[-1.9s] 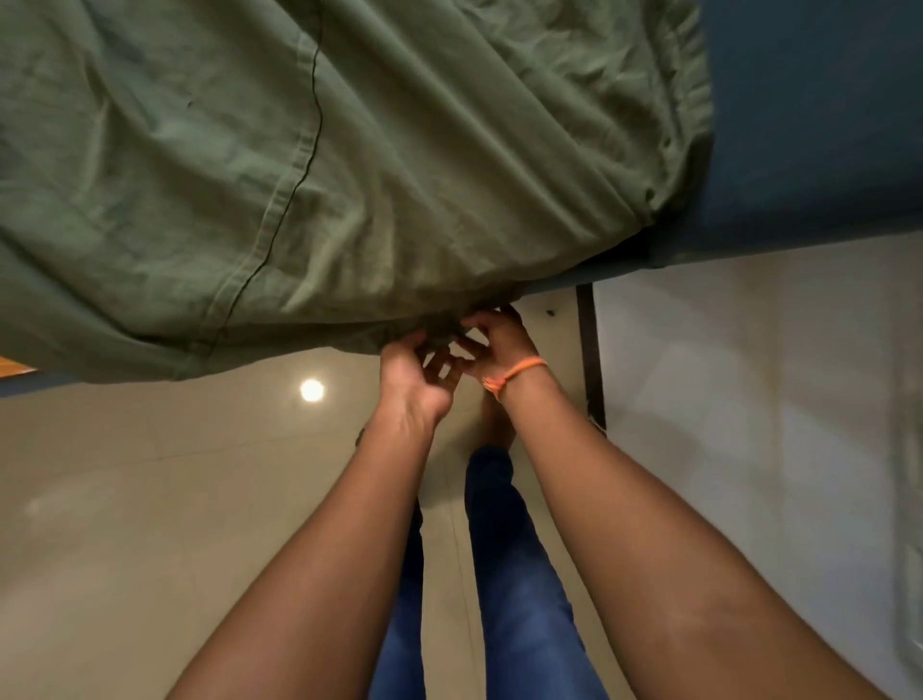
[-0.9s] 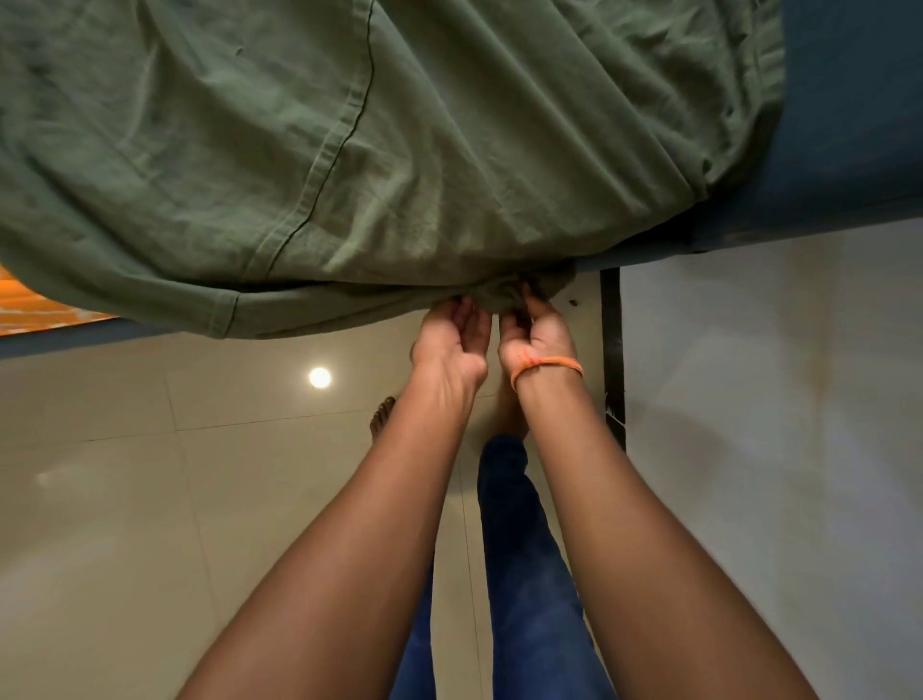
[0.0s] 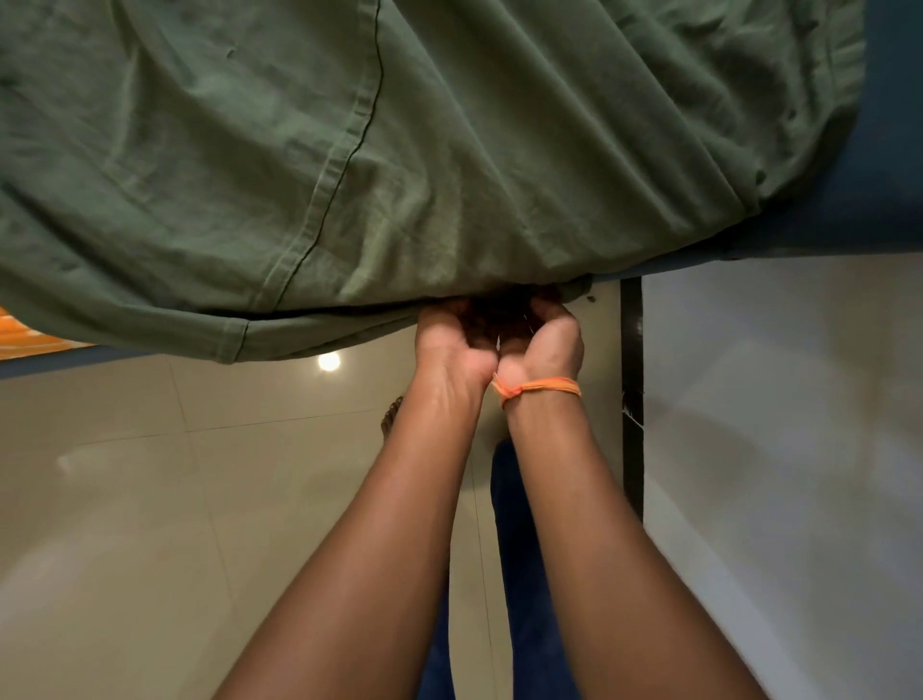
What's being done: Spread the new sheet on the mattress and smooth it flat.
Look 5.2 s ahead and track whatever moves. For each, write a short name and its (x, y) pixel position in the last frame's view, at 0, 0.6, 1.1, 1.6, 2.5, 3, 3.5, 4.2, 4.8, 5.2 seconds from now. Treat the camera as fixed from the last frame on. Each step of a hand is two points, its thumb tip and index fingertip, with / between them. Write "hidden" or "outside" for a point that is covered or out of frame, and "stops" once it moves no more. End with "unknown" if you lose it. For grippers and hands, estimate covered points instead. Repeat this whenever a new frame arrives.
olive green bed sheet: (411, 159) (418, 135) (412, 124) (406, 114) (438, 55) (403, 63) outside outside stops
left hand: (473, 285)/(488, 275) (458, 289)/(466, 258) unknown
right hand: (520, 301)/(519, 285) (575, 248)/(570, 224) unknown

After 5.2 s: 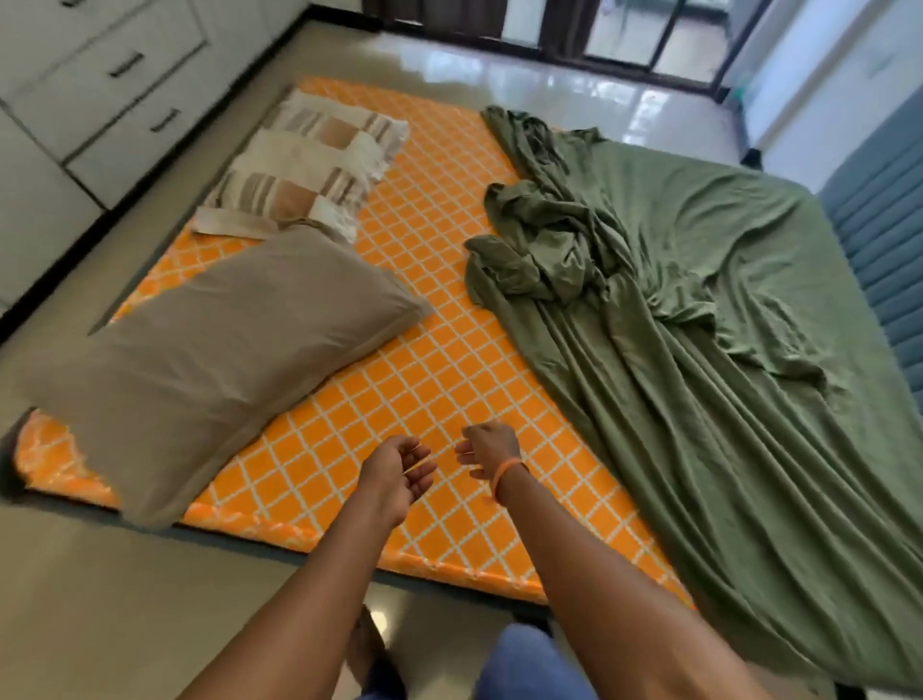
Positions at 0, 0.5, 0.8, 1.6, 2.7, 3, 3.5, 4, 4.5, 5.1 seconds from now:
olive green bed sheet: (707, 346) (707, 346) (707, 346) (707, 346) (542, 236) (534, 256) (498, 273) (455, 326) (399, 377) (342, 366)
plain taupe pillow: (224, 361) (224, 361) (245, 334) (275, 207) (295, 212) stops
left hand: (410, 440)/(425, 445) (384, 345)/(379, 335) (280, 321)/(240, 288) (249, 143)/(257, 140) (381, 344)/(371, 303) (382, 337)/(371, 301) (332, 361)/(332, 369) (247, 410)/(251, 442) (165, 523)/(176, 554) (102, 569)/(70, 597)
right hand: (464, 428)/(459, 440) (396, 340)/(401, 360) (331, 330)/(344, 348) (338, 189)/(354, 202) (469, 286)/(486, 272) (414, 330)/(420, 327) (294, 393)/(305, 360) (229, 460)/(251, 430) (129, 589)/(183, 535) (121, 610)/(111, 614)

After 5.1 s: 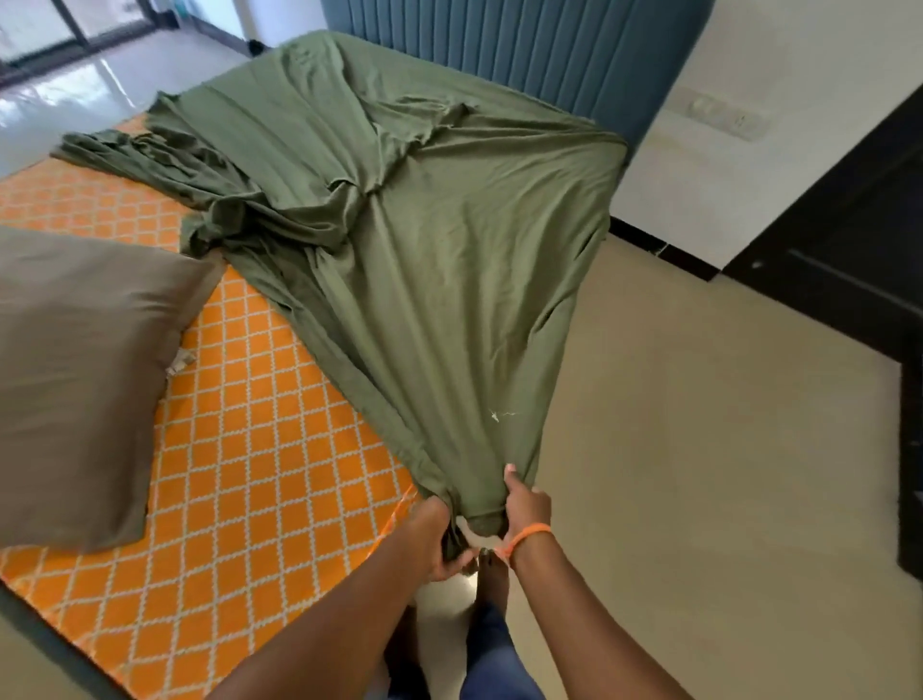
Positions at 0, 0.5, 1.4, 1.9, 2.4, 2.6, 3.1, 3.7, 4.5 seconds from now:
olive green bed sheet: (404, 217) (435, 237) (406, 353) (303, 487) (271, 571) (277, 570) (265, 594) (283, 563) (320, 529)
left hand: (459, 490)/(471, 520) (454, 451)/(474, 469) (279, 608)/(295, 630) outside outside outside outside outside outside/(314, 699)
right hand: (496, 468)/(495, 481) (506, 532)/(483, 548) (397, 617)/(416, 611) outside outside outside outside outside outside

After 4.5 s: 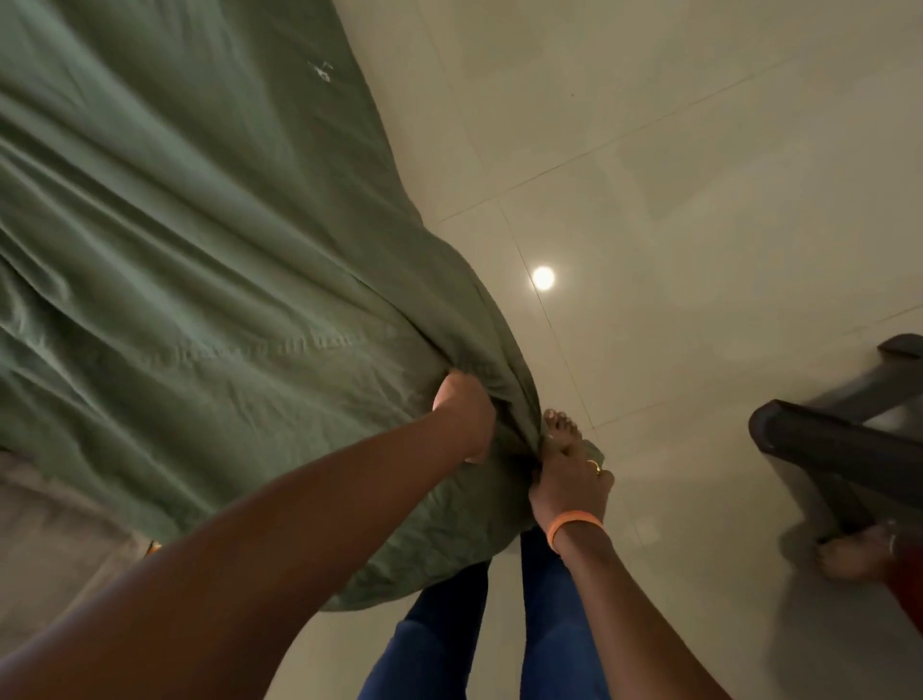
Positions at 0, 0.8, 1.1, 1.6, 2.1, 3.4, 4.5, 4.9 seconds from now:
olive green bed sheet: (216, 274) (231, 263) (257, 258) (206, 230) (224, 277) (213, 303) outside outside
left hand: (480, 433)/(473, 411) (495, 472)/(485, 450) (506, 477)/(473, 444) (450, 485)/(430, 455) (468, 477)/(457, 453) (307, 667)/(319, 641) outside outside
right hand: (547, 467)/(548, 423) (568, 559)/(554, 490) (547, 531)/(551, 498) (449, 497)/(441, 494) (434, 526)/(400, 511) (468, 532)/(469, 525) outside outside

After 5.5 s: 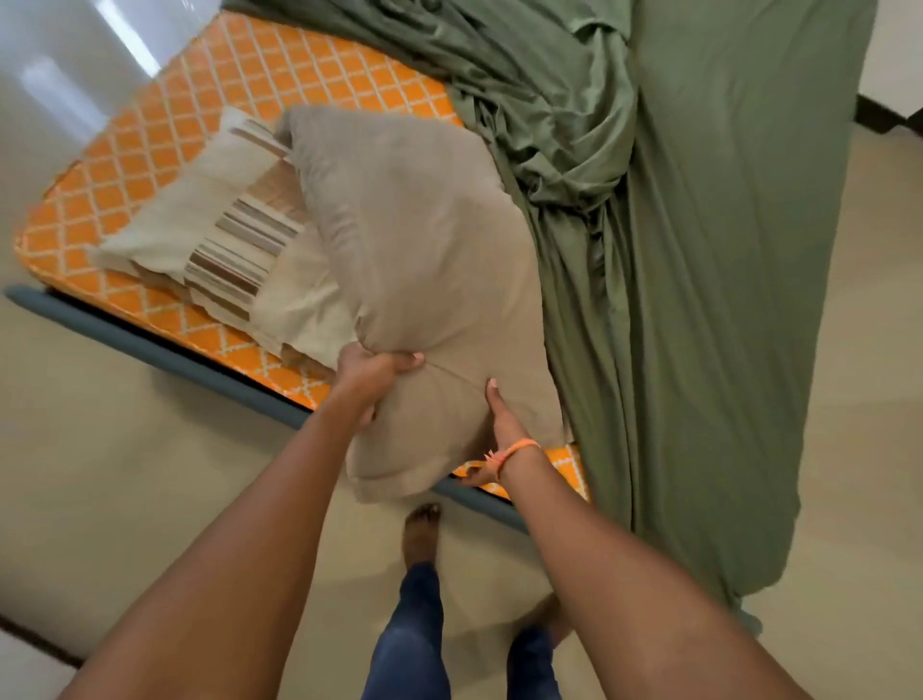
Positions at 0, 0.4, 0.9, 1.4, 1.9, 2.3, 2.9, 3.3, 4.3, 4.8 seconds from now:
plain taupe pillow: (425, 296) (476, 282) (716, 344) (683, 394) (610, 239) stops
cream and brown patterned pillow: (231, 245) (231, 245) (231, 245) (231, 245) (231, 245) (306, 254) (391, 285) (634, 320) (670, 345) (720, 288)
left hand: (424, 362)/(403, 347) (565, 327)/(542, 287) (906, 430)/(879, 372) (663, 456)/(638, 446) (496, 378)/(470, 388) (366, 327)/(323, 341) (410, 268)/(416, 243) (750, 294)/(773, 258) (607, 311)/(620, 303) (133, 163)/(151, 158)
right hand: (479, 370)/(473, 412) (598, 341)/(555, 366) (833, 448)/(794, 441) (727, 513)/(713, 523) (573, 412)/(573, 424) (384, 270)/(438, 228) (490, 248)/(494, 303) (875, 307)/(790, 333) (701, 358)/(740, 353) (328, 196)/(346, 204)

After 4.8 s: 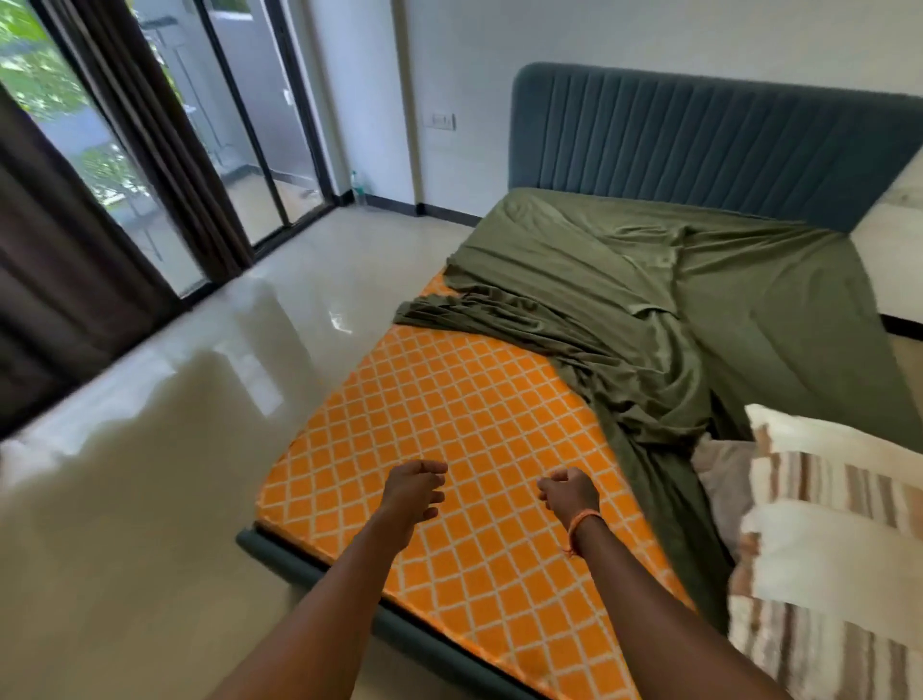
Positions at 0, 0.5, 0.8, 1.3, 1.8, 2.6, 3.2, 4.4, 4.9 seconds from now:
olive green bed sheet: (678, 318) (678, 318) (678, 318) (678, 318) (678, 318) (510, 247) (421, 166) (231, 248) (233, 287)
left hand: (438, 479)/(447, 475) (256, 386)/(265, 380) (208, 330)/(217, 326) (240, 270)/(246, 270) (316, 256)/(320, 252) (398, 306)/(393, 308) (327, 247)/(321, 251) (114, 331)/(125, 330) (87, 410)/(133, 376)
right hand: (538, 484)/(547, 486) (350, 370)/(349, 372) (295, 320)/(295, 324) (299, 287)/(295, 287) (338, 277)/(331, 278) (406, 309)/(406, 312) (314, 254)/(318, 248) (158, 344)/(175, 350) unknown

